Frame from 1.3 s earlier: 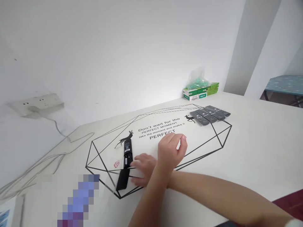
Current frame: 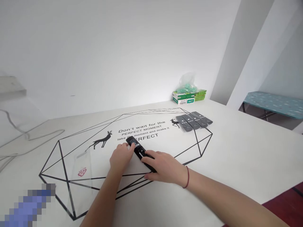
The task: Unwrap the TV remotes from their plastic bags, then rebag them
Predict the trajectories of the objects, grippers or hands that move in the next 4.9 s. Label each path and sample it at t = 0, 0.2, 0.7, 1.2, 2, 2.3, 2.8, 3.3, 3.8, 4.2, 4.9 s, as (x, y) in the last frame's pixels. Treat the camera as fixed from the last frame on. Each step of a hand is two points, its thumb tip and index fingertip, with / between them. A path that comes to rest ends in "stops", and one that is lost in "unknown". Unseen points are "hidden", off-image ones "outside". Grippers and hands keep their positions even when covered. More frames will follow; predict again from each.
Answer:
black TV remote: (137, 148) (138, 150) (137, 150) (139, 142) (138, 142) (139, 143) (140, 143) (141, 143) (148, 140) (156, 141) (153, 145)
black battery cover: (151, 165) (151, 164) (153, 160) (153, 148) (146, 150) (146, 151) (147, 151) (147, 152) (155, 152) hidden hidden
clear plastic sleeve bag: (82, 175) (82, 175) (82, 175) (82, 175) (82, 175) (82, 175) (82, 175) (82, 175) (82, 175) (76, 166) (115, 149)
left hand: (135, 143)/(130, 148) (140, 144)/(132, 147) (140, 150)/(138, 146) (143, 138)/(140, 136) unknown
right hand: (147, 178)/(145, 165) (149, 171)/(151, 159) (156, 163)/(155, 162) (153, 152)/(149, 146) (146, 162)/(142, 146) (145, 165)/(142, 148) (145, 165)/(142, 149) (145, 165)/(142, 149) (154, 159)/(151, 143) (159, 156)/(158, 149) (157, 161)/(155, 154)

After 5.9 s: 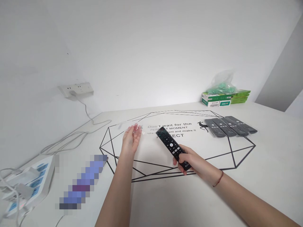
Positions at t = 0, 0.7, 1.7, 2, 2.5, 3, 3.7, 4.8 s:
black TV remote: (173, 147) (172, 148) (163, 139) (167, 137) (167, 134) (167, 130) (163, 129) (167, 138)
clear plastic sleeve bag: (143, 134) (151, 132) (165, 136) (168, 135) (170, 133) (170, 131) (170, 131) (170, 138)
left hand: (133, 127)/(132, 127) (151, 127)/(150, 126) (160, 130)/(160, 131) (167, 133)/(168, 135) (173, 137)/(173, 137) (178, 138)/(176, 137) (173, 134)/(173, 133) (171, 139)/(171, 140)
right hand: (180, 161)/(176, 156) (179, 161)/(174, 157) (172, 157)/(170, 142) (173, 154)/(170, 141) (176, 150)/(174, 139) (179, 145)/(174, 138) (176, 145)/(180, 137) (175, 149)/(173, 147)

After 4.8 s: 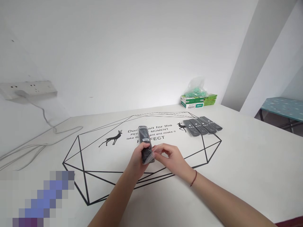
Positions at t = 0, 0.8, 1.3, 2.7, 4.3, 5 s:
black TV remote: (146, 144) (151, 140) (153, 141) (177, 126) (184, 130) (184, 130)
clear plastic sleeve bag: (146, 145) (151, 140) (153, 141) (177, 126) (184, 130) (184, 130)
left hand: (150, 145)/(150, 145) (160, 154)/(145, 131) (158, 150)/(149, 131) (188, 133)/(181, 124) (169, 139)/(169, 132) (168, 160)/(171, 152)
right hand: (153, 155)/(152, 153) (158, 146)/(162, 149) (161, 147)/(157, 143) (166, 138)/(163, 139) (169, 140)/(167, 143) (158, 166)/(151, 153)

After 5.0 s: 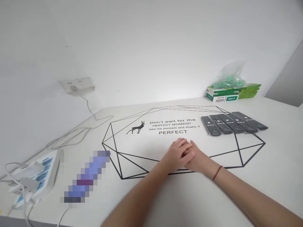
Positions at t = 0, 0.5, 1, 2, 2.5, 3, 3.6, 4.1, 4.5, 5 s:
black TV remote: (211, 125) (211, 125) (211, 125) (211, 125) (194, 129) (178, 132) (171, 128) (172, 132) stops
clear plastic sleeve bag: (211, 125) (211, 125) (211, 125) (211, 125) (193, 129) (178, 132) (171, 128) (173, 132) (175, 133) (174, 134)
left hand: (193, 154)/(195, 146) (193, 152)/(198, 149) (193, 152)/(197, 149) (188, 153)/(189, 146) (183, 140)/(188, 140) (180, 136)/(182, 140) (170, 130)/(168, 129) (173, 130)/(175, 129) (170, 129)/(175, 133) (169, 128)/(172, 128)
right hand: (180, 158)/(173, 145) (179, 159)/(173, 144) (178, 159)/(172, 144) (210, 132)/(216, 129) (195, 138)/(189, 131) (178, 154)/(177, 156) (178, 147)/(177, 140) (180, 142)/(179, 142) (181, 146)/(180, 143) (178, 149)/(174, 149)

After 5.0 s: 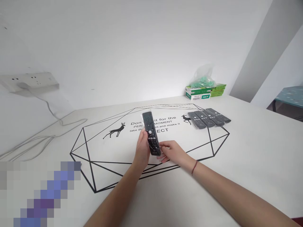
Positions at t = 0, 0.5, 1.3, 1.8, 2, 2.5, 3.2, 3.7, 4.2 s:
black TV remote: (151, 133) (138, 135) (149, 149) (147, 156) (146, 155) (147, 157) (147, 156) (153, 144) (155, 141)
clear plastic sleeve bag: (152, 136) (141, 139) (137, 135) (95, 151) (102, 151) (100, 153) (98, 155) (92, 158) (92, 158)
left hand: (147, 130)/(151, 129) (131, 129)/(138, 126) (140, 128)/(142, 127) (101, 138)/(95, 135) (105, 153)/(100, 144) (110, 155)/(113, 149) (111, 151)/(110, 150) (150, 138)/(153, 148) (156, 140)/(157, 139)
right hand: (158, 150)/(154, 150) (153, 147)/(155, 158) (147, 165)/(150, 164) (146, 167)/(151, 168) (147, 166)/(152, 169) (147, 166)/(152, 169) (147, 166)/(152, 169) (160, 142)/(153, 155) (153, 148)/(154, 148)

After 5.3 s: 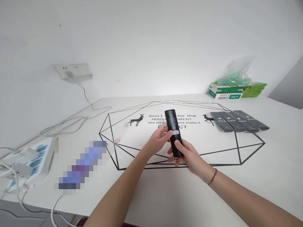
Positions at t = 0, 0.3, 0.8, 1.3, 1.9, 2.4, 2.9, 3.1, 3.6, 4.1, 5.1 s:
black TV remote: (174, 132) (171, 132) (134, 131) (133, 132) (129, 132) (129, 133) (129, 134) stops
black battery cover: (178, 147) (175, 147) (174, 153) (174, 154) (173, 156) (170, 154) (168, 157) (161, 159) (124, 159) (121, 155) (118, 155)
left hand: (174, 131)/(175, 129) (172, 129)/(173, 127) (134, 127)/(134, 123) (135, 136)/(131, 132) (131, 135)/(128, 129) (131, 134)/(127, 126) (132, 132)/(130, 128) (131, 134)/(130, 128) (126, 131)/(127, 127) (124, 130)/(124, 127) (154, 130)/(155, 128)
right hand: (175, 140)/(169, 142) (173, 141)/(168, 142) (170, 145)/(168, 150) (170, 146)/(167, 152) (170, 151)/(168, 155) (168, 156)/(171, 160) (167, 158)/(165, 150) (161, 167)/(158, 160) (122, 177)/(123, 161) (119, 175)/(119, 157) (221, 129)/(224, 126)

